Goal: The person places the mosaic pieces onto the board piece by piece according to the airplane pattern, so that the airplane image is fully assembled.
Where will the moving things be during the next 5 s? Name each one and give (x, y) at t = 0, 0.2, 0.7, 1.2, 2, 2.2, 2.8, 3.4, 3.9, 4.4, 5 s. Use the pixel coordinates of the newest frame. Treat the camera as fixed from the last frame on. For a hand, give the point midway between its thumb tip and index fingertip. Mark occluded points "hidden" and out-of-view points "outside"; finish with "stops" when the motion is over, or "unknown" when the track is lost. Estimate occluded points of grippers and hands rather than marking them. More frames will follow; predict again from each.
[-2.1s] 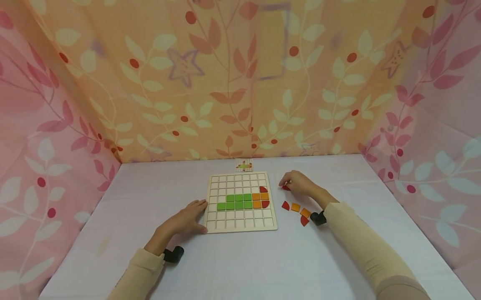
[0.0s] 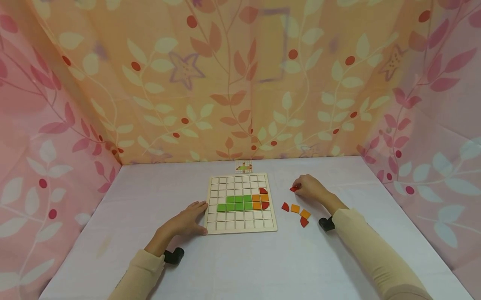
red quarter-circle tile: (294, 189) (294, 188) (290, 185) (284, 182) (264, 180) (258, 181) (242, 185) (231, 191) (223, 197) (221, 201) (221, 201)
right hand: (293, 192) (294, 191) (290, 187) (283, 184) (262, 182) (257, 183) (240, 188) (228, 194) (222, 199) stops

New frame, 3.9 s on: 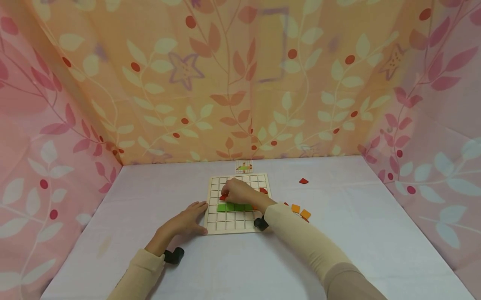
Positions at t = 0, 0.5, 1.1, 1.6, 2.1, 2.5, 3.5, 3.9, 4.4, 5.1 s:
right hand: (222, 200) (221, 202) (220, 203) (221, 202) (237, 198) (256, 193) (282, 209) stops

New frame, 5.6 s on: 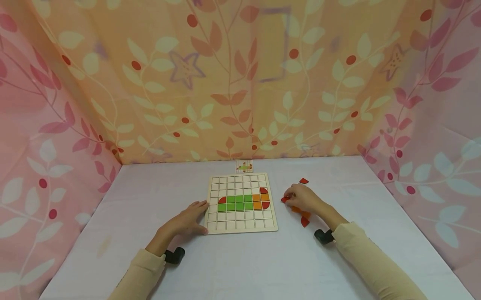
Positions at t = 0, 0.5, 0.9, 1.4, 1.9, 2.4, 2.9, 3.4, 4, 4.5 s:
red quarter-circle tile: (285, 199) (283, 197) (278, 194) (263, 191) (249, 192) (234, 196) (221, 202) (213, 209) stops
right hand: (284, 202) (282, 199) (276, 197) (262, 194) (247, 196) (232, 198) (218, 205) (211, 210) (211, 211) (214, 207)

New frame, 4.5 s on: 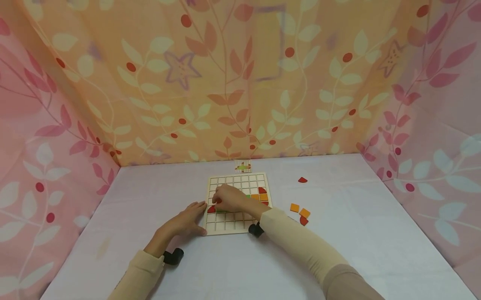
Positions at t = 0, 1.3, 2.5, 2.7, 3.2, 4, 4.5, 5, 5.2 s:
right hand: (212, 208) (257, 197) (292, 205) (294, 208) stops

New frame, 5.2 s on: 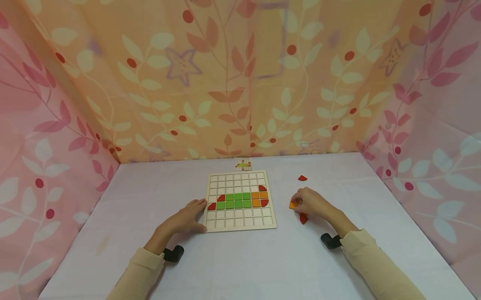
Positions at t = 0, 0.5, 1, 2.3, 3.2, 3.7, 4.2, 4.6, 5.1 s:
orange square tile: (293, 204) (292, 200) (282, 192) (252, 184) (239, 188) stops
right hand: (293, 208) (291, 202) (281, 193) (250, 187) (236, 190) (235, 191) (237, 189) (251, 188) (273, 193)

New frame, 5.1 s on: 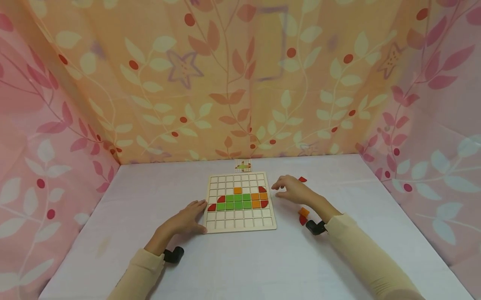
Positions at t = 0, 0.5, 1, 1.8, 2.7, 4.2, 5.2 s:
red quarter-circle tile: (303, 179) (303, 179) (303, 179) (307, 182) (307, 186) (301, 184) (282, 179)
right hand: (273, 194) (289, 188) (298, 183) (305, 186) (308, 188) (301, 186) (281, 181)

